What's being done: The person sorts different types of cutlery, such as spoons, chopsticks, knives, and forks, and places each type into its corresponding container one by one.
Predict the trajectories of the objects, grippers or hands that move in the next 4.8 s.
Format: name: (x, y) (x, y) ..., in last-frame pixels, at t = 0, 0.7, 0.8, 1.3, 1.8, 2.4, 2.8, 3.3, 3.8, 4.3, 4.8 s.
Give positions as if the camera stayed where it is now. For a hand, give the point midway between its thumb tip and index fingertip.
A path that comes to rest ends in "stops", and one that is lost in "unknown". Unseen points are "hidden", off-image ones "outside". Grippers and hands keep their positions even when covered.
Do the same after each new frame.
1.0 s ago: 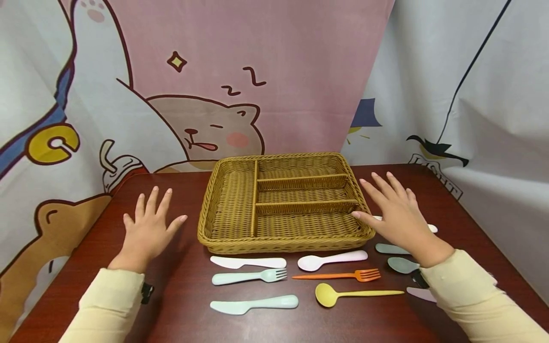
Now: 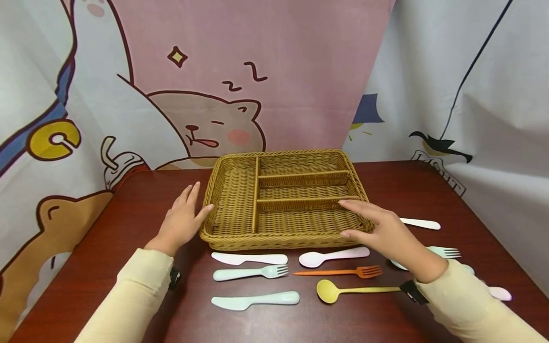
orange fork: (340, 272) (340, 272) (340, 272) (340, 272) (340, 272) (336, 270) (333, 267) (323, 237) (314, 215) (309, 212) (307, 221)
right hand: (346, 220) (342, 248) (341, 253) (341, 262) (342, 268) (343, 270) (342, 267) (332, 239) (323, 217) (317, 213) (313, 220)

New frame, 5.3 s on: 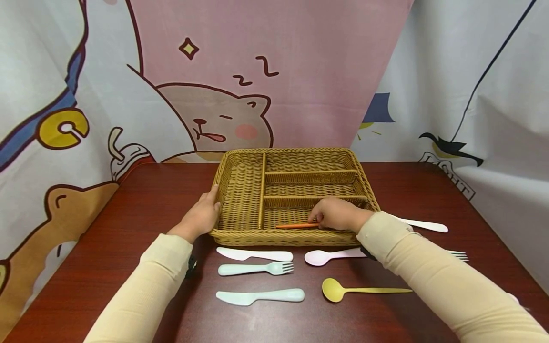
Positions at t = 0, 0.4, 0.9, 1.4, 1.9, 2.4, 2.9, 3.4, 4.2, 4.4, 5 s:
mint green fork: (256, 269) (256, 269) (256, 269) (256, 269) (256, 269) (256, 269) (256, 269) (253, 268) (255, 268) (256, 263) (268, 243)
right hand: (321, 223) (319, 224) (307, 210) (287, 216) (268, 238) (259, 257) (257, 268) (258, 271) (261, 270) (264, 265) (276, 243)

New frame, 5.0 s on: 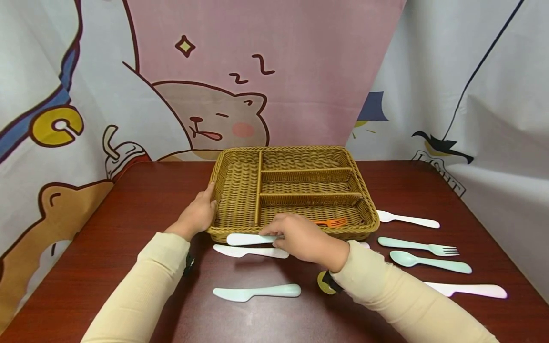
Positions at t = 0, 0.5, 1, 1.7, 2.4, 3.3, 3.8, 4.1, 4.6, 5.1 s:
mint green fork: (265, 239) (280, 221) (302, 209) (314, 209) (316, 215) stops
right hand: (273, 240) (287, 222) (307, 210) (318, 210) (321, 216) (323, 209) (331, 199) (343, 193) (368, 194) (391, 198)

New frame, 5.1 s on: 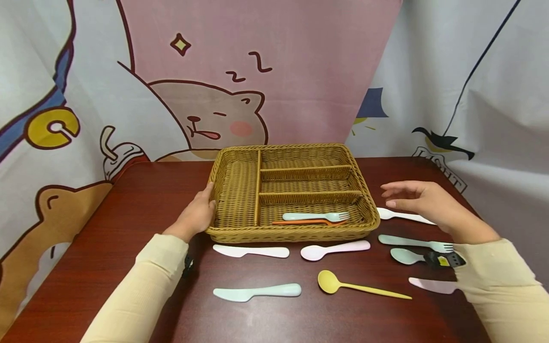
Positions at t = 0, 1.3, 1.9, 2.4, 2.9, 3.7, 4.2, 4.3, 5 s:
mint green fork: (417, 243) (417, 243) (417, 243) (418, 243) (419, 243) (416, 218) (403, 202) (398, 199) (358, 191)
right hand: (391, 196) (416, 228) (421, 243) (422, 247) (424, 246) (422, 219) (406, 203) (401, 201) (362, 192)

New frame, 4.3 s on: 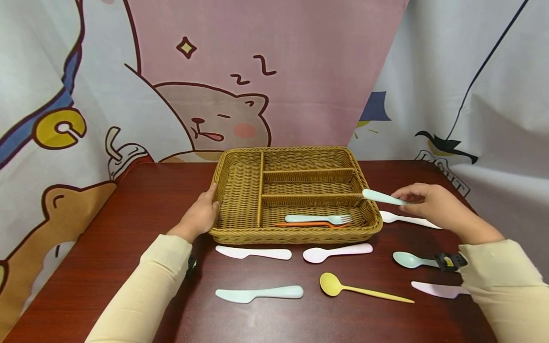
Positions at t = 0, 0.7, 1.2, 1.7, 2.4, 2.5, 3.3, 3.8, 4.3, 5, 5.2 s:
mint green fork: (401, 202) (361, 194) (340, 197) (326, 204) (316, 215) stops
right hand: (404, 204) (365, 194) (344, 196) (330, 205) (322, 215) (322, 217) (318, 218) (318, 210) (333, 206) (361, 225) (363, 235)

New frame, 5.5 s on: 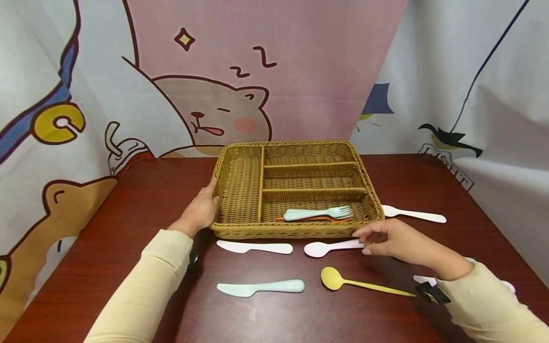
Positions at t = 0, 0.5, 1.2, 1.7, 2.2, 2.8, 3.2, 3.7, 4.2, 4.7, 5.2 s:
yellow spoon: (365, 285) (365, 285) (364, 285) (364, 284) (362, 283) (360, 262) (360, 229) (350, 198) (338, 182) (330, 173) (321, 166)
right hand: (363, 245) (365, 268) (371, 287) (372, 292) (369, 289) (365, 266) (368, 232) (357, 202) (346, 184) (338, 175) (328, 167)

